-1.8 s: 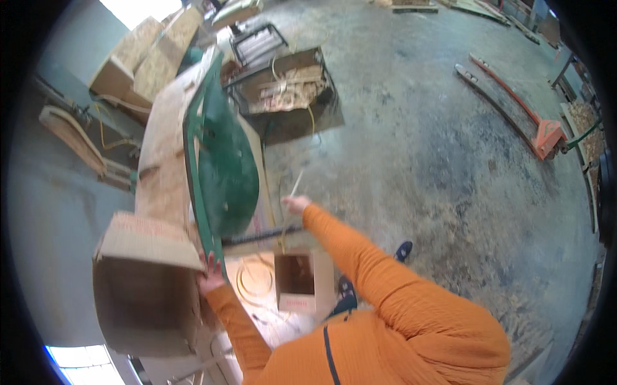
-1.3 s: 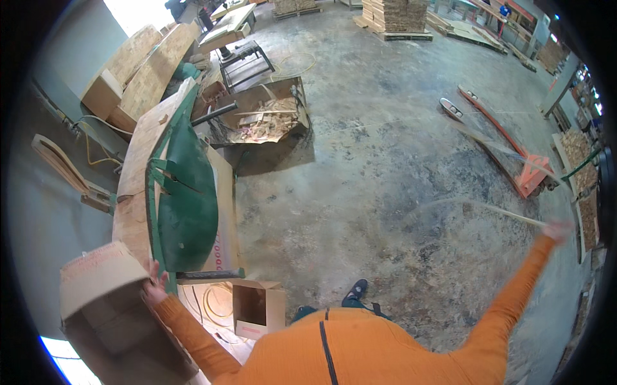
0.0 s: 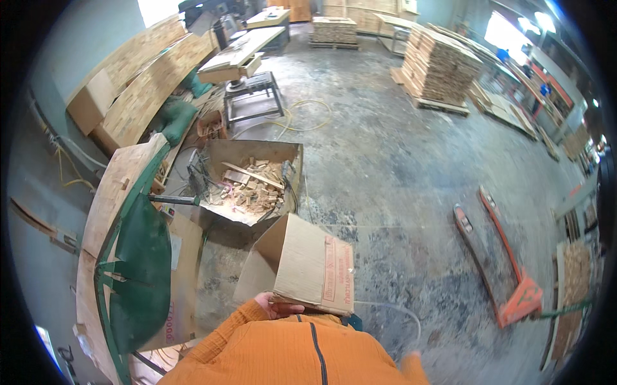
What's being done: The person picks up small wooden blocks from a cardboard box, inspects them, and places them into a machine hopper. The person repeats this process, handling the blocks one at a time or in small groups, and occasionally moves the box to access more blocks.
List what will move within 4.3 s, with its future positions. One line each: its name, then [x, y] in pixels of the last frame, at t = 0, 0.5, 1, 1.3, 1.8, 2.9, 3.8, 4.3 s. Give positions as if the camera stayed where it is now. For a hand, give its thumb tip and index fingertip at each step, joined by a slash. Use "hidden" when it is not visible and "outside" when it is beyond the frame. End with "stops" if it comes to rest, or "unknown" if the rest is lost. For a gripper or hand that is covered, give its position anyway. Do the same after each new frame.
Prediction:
empty cardboard box with red print: [299, 265] [254, 270] [272, 254] [287, 276] [300, 311] [231, 336] [231, 343] [231, 343]
long pale plastic strap: [405, 312] [434, 42] [371, 31] hidden hidden hidden hidden hidden
left hand: [281, 292]/[296, 297] [275, 293]/[279, 291] [289, 245]/[303, 242] [322, 271]/[331, 269] [365, 316]/[365, 318] outside outside outside
right hand: [409, 349]/[410, 349] [436, 38]/[445, 39] [378, 143]/[376, 143] [342, 238]/[341, 243] [333, 281]/[337, 279] [235, 359]/[238, 355] outside outside

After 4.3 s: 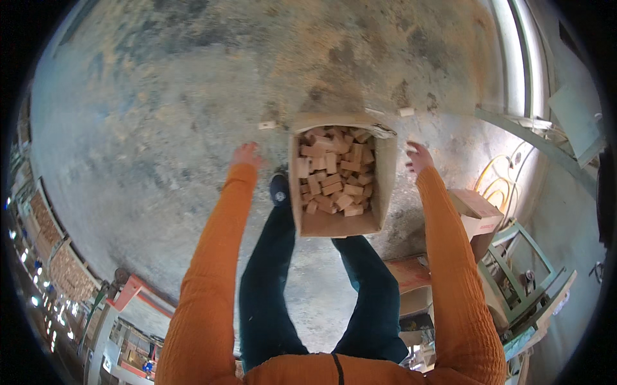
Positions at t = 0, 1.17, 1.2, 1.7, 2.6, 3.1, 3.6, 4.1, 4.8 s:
cardboard box of wooden blocks: [340, 176] [340, 176] [340, 176] [337, 174] [330, 201] [433, 320] hidden [540, 354] [539, 360]
small wooden block: [268, 125] [357, 188] [362, 192] hidden hidden hidden hidden hidden hidden
small wooden block: [406, 112] [417, 178] [410, 184] hidden hidden hidden hidden hidden hidden
left hand: [260, 156]/[257, 144] [351, 166]/[354, 168] [363, 168]/[365, 171] [304, 153]/[291, 149] [286, 192]/[263, 185] [400, 358]/[393, 355] unknown
right hand: [407, 152]/[407, 141] [422, 175]/[412, 169] [415, 179]/[405, 173] [366, 237]/[362, 245] [353, 229]/[353, 234] [433, 331]/[424, 328] unknown

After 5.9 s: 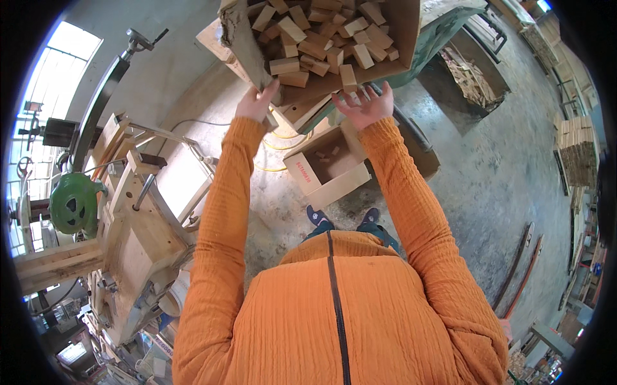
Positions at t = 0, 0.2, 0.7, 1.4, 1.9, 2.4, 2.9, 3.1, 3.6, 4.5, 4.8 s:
small wooden block: [271, 120] [296, 155] [375, 213] [327, 242] hidden hidden hidden hidden hidden hidden hidden
handful of small wooden blocks: hidden hidden hidden hidden hidden hidden hidden [327, 165] [313, 232] [314, 220] [332, 203]
left hand: [274, 84]/[267, 95] [286, 131]/[290, 132] [382, 183]/[375, 180] [340, 233]/[331, 232] [366, 266]/[352, 266] [344, 271]/[338, 269] [336, 269]/[331, 267] [342, 268]/[337, 266] [315, 234]/[314, 225] [317, 214]/[313, 202] [347, 207]/[331, 186]
right hand: [385, 84]/[366, 86] [361, 110]/[346, 112] [380, 190]/[367, 197] [440, 145]/[435, 148] [356, 202]/[356, 201] [325, 171]/[322, 164] [322, 158]/[323, 155] [327, 165]/[328, 164] [313, 223]/[316, 234] [352, 134]/[346, 123] [344, 202]/[341, 189]

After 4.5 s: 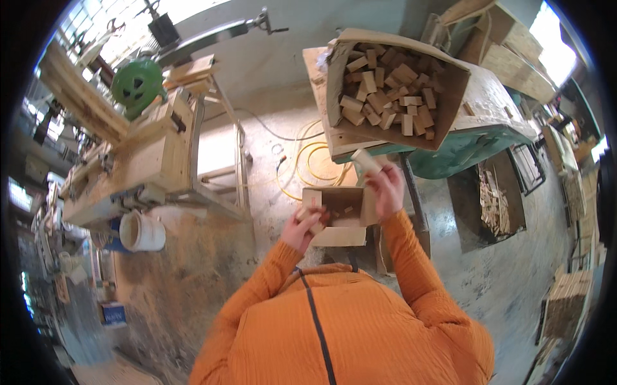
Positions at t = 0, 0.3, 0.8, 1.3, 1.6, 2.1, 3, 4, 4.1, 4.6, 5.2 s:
handful of small wooden blocks: [310, 220] [334, 209] [316, 189] [337, 115] [333, 102] [330, 118] [268, 179] [203, 233] [195, 239] [165, 254] [169, 249]
left hand: [316, 217]/[318, 208] [344, 217]/[341, 195] [329, 194]/[325, 184] [345, 119]/[339, 113] [341, 108]/[337, 105] [340, 121]/[340, 118] [272, 184]/[268, 165] [193, 227]/[205, 217] [186, 233]/[195, 223] [169, 258]/[156, 243] [169, 254]/[159, 244]
right hand: [376, 171]/[377, 162] [343, 216]/[346, 204] [452, 136]/[465, 129] [442, 129]/[445, 122] [434, 129]/[440, 124] [346, 114]/[353, 101] [290, 182]/[288, 168] [209, 248]/[198, 213] [201, 252]/[188, 220] [169, 265]/[162, 237] [176, 260]/[170, 235]

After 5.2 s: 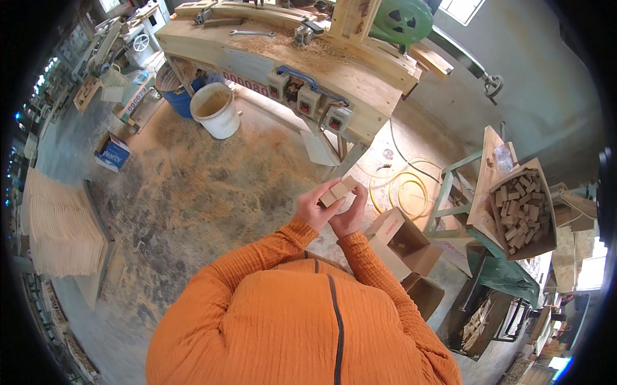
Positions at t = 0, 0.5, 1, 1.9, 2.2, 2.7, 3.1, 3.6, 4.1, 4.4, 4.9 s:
handful of small wooden blocks: [338, 192] [331, 196] [292, 152] [255, 123] [248, 119] [240, 129] [243, 131] [243, 131] [242, 132] stops
left hand: [340, 197]/[336, 179] [326, 188]/[328, 189] [297, 164]/[299, 150] [265, 134]/[266, 128] [243, 101]/[266, 117] [243, 106]/[265, 117] [246, 112]/[265, 119] [246, 112]/[265, 120] stops
right hand: [323, 202]/[351, 180] [335, 210]/[340, 181] [299, 164]/[300, 135] [261, 134]/[259, 105] [257, 130]/[253, 98] [247, 137]/[243, 106] [245, 136]/[243, 108] [248, 139]/[244, 109] [246, 139]/[242, 110] stops

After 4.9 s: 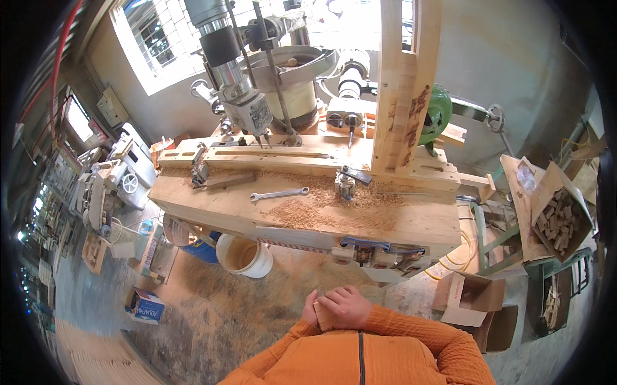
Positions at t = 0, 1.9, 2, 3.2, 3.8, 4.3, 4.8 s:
handful of small wooden blocks: [326, 316] [327, 311] [327, 311] outside outside outside hidden
left hand: [314, 290]/[338, 292] [317, 288]/[337, 289] [317, 288]/[337, 289] [325, 288]/[334, 288] [326, 288]/[333, 288] [330, 294]/[334, 294] [348, 307]/[344, 305]

